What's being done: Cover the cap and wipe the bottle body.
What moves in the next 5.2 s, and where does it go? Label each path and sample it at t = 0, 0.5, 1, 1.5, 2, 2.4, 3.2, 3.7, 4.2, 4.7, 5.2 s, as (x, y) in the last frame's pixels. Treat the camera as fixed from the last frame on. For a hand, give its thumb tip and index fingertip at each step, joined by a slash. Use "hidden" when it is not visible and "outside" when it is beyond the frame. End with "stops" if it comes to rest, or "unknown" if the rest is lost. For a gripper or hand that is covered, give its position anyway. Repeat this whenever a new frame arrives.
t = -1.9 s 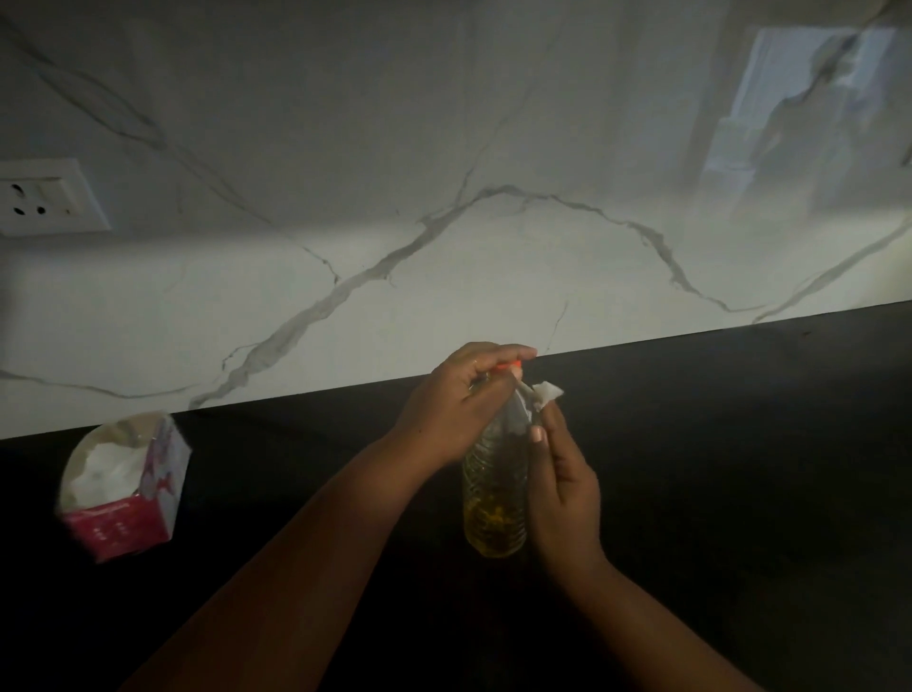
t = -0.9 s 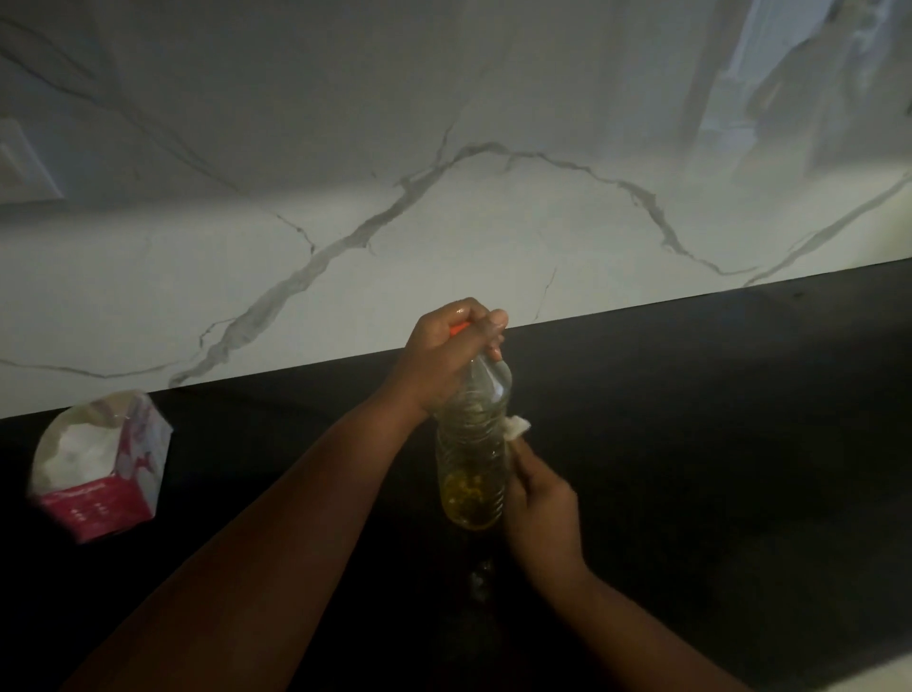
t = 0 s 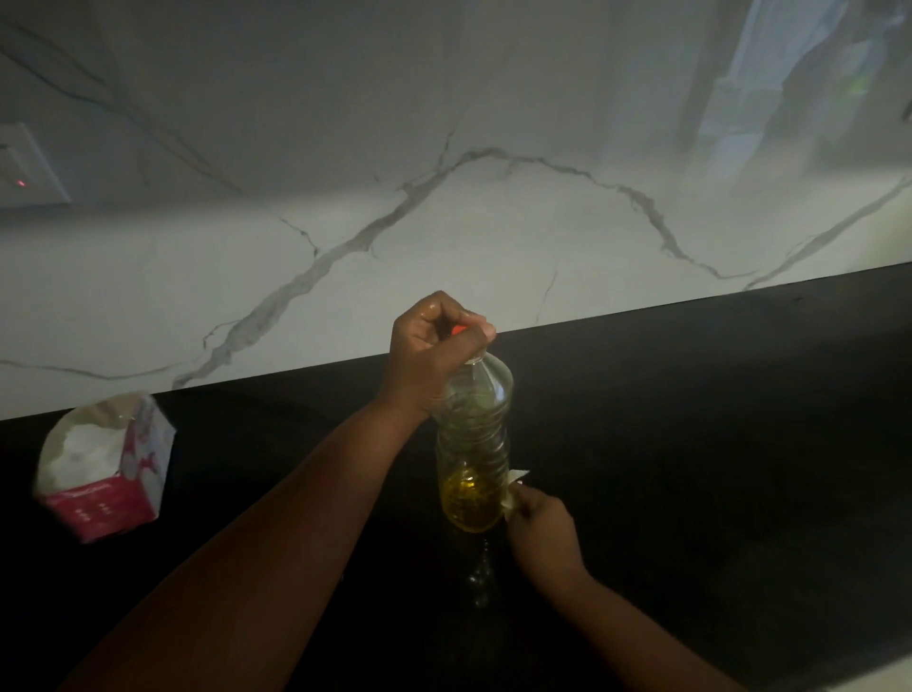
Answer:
large clear oil bottle with orange cap: (472, 434) (478, 438) (477, 446) (474, 446) (460, 450) (460, 451) (451, 451) (437, 454) (420, 460) (433, 452) (427, 459)
crumpled white tissue: (513, 487) (514, 397) (517, 390) (516, 492) (491, 391) (494, 508) (476, 486) (483, 474) (465, 378) (478, 517) (470, 382)
left hand: (492, 325)/(481, 327) (472, 321)/(474, 297) (499, 310)/(504, 338) (489, 322)/(481, 331) (462, 325)/(471, 330) (459, 327)/(481, 335) (445, 335)/(460, 335) (450, 337)/(467, 342) (444, 334)/(464, 347) (450, 334)/(469, 330) (447, 347)/(465, 353)
right hand: (508, 514)/(485, 508) (504, 432)/(482, 411) (506, 410)/(487, 398) (511, 502)/(503, 537) (501, 408)/(487, 387) (495, 528)/(476, 521) (475, 523)/(458, 503) (480, 500)/(464, 487) (443, 449)/(445, 393) (482, 521)/(469, 513) (487, 406)/(469, 386)

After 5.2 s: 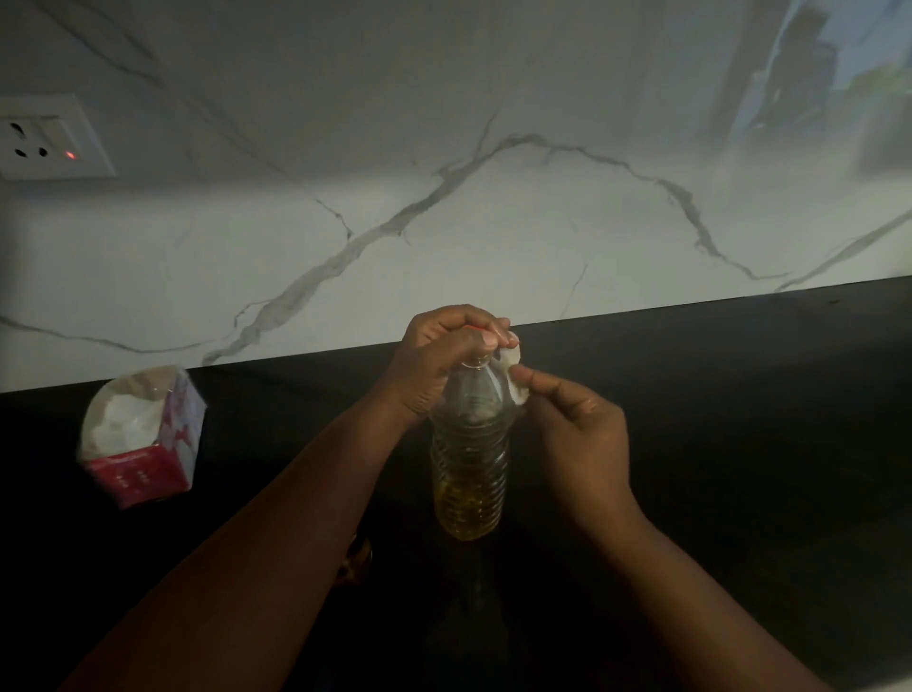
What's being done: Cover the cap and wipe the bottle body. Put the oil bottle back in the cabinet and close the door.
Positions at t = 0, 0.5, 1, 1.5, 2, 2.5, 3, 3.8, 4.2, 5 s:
large clear oil bottle with orange cap: (472, 442) (472, 440) (469, 441) (460, 435) (459, 432) (458, 432) (468, 437) (455, 429) (454, 431) (449, 435)
crumpled white tissue: (513, 368) (503, 511) (505, 351) (487, 505) (495, 430) (491, 480) (505, 440) (494, 393) (477, 441) (634, 624)
left hand: (496, 332)/(513, 338) (491, 333)/(508, 345) (492, 334)/(502, 344) (473, 321)/(496, 338) (470, 323)/(484, 340) (472, 318)/(480, 340) (493, 324)/(508, 341) (465, 312)/(474, 330) (474, 314)/(486, 335) outside/(511, 526)
right hand: (529, 393)/(512, 373) (505, 513)/(489, 506) (494, 390)/(485, 369) (493, 501)/(483, 488) (501, 421)/(484, 404) (500, 486)/(484, 466) (510, 437)/(493, 416) (484, 409)/(476, 393) (477, 487)/(465, 445) (662, 689)/(611, 615)

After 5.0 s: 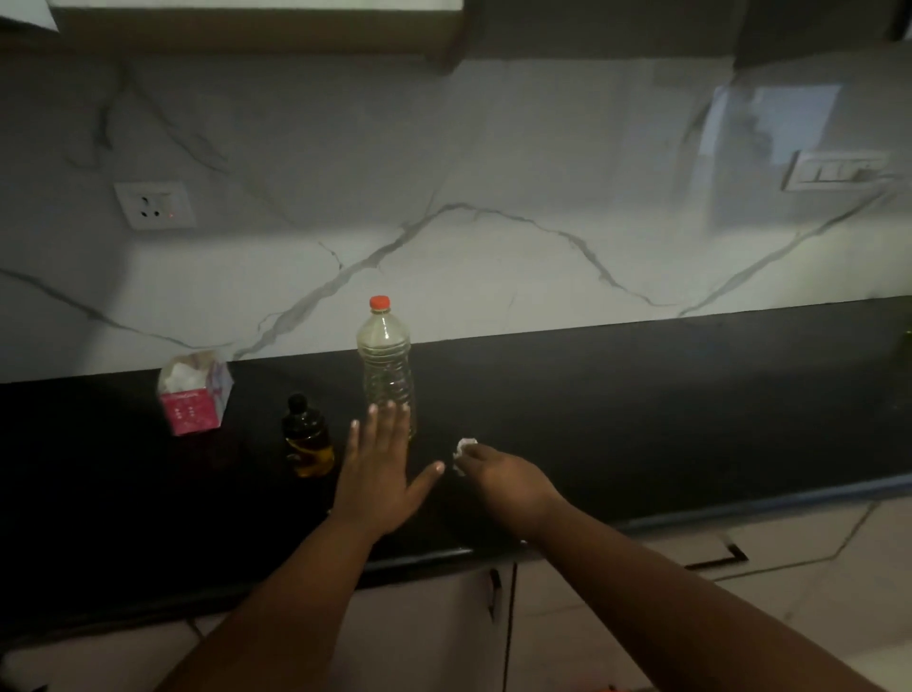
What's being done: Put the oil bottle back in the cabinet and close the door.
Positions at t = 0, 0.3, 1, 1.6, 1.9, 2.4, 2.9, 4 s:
crumpled white tissue: (463, 452) (513, 502) (644, 673) outside outside outside outside hidden
left hand: (443, 461)/(401, 402) (491, 531)/(455, 467) outside/(564, 614) outside outside/(639, 662) outside/(615, 688) outside outside
right hand: (473, 483)/(453, 451) (518, 539)/(502, 497) outside/(629, 666) outside outside outside outside outside

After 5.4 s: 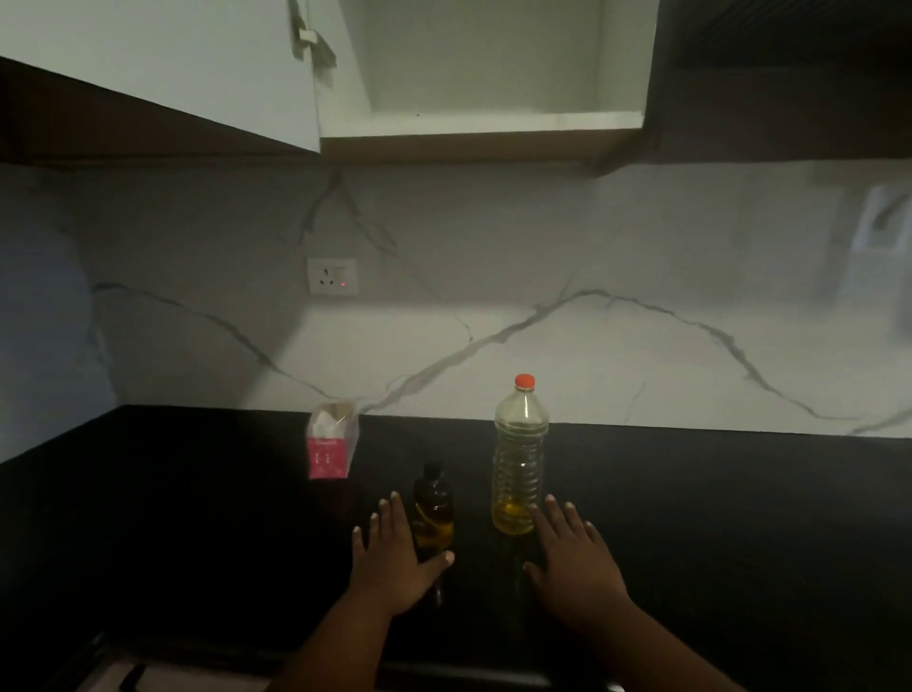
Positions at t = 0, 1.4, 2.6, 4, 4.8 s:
large clear oil bottle with orange cap: (519, 457) (516, 407) (550, 18) outside outside
small oil bottle with black cap: (433, 511) (453, 442) (474, 70) (465, 35) (465, 35)
left hand: (452, 549)/(391, 489) (473, 455)/(457, 425) (503, 68)/(482, 56) (473, 119)/(435, 70) outside
right hand: (524, 557)/(534, 495) (486, 449)/(526, 416) (522, 56)/(570, 39) (522, 119)/(566, 86) (366, 11)/outside

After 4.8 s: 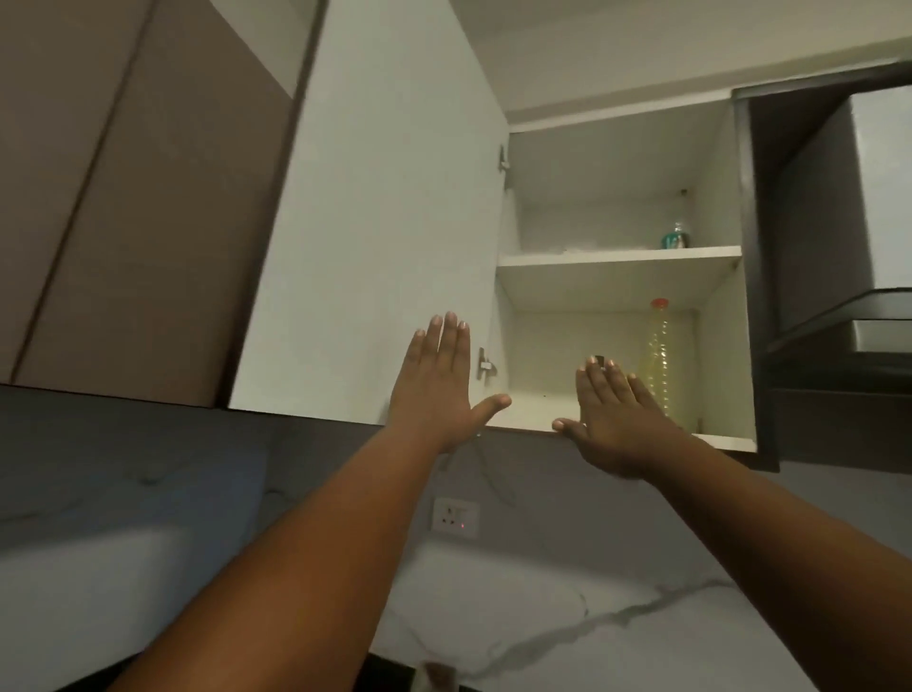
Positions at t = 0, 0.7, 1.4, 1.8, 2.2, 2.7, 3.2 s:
cabinet door with WS 14 sign: (385, 228) (369, 179) (424, 136) (587, 241) (619, 280) (597, 309) (581, 317)
left hand: (504, 387)/(457, 315) (279, 310)/(233, 237) (446, 328)/(407, 256) (783, 456)/(720, 347) (715, 437)/(662, 366) (643, 426)/(614, 376) (636, 420)/(612, 373)
right hand: (556, 413)/(582, 360) (232, 203)/(264, 136) (380, 231)/(395, 170) (678, 309)/(676, 248) (726, 398)/(755, 335) (684, 403)/(728, 362) (681, 406)/(724, 367)

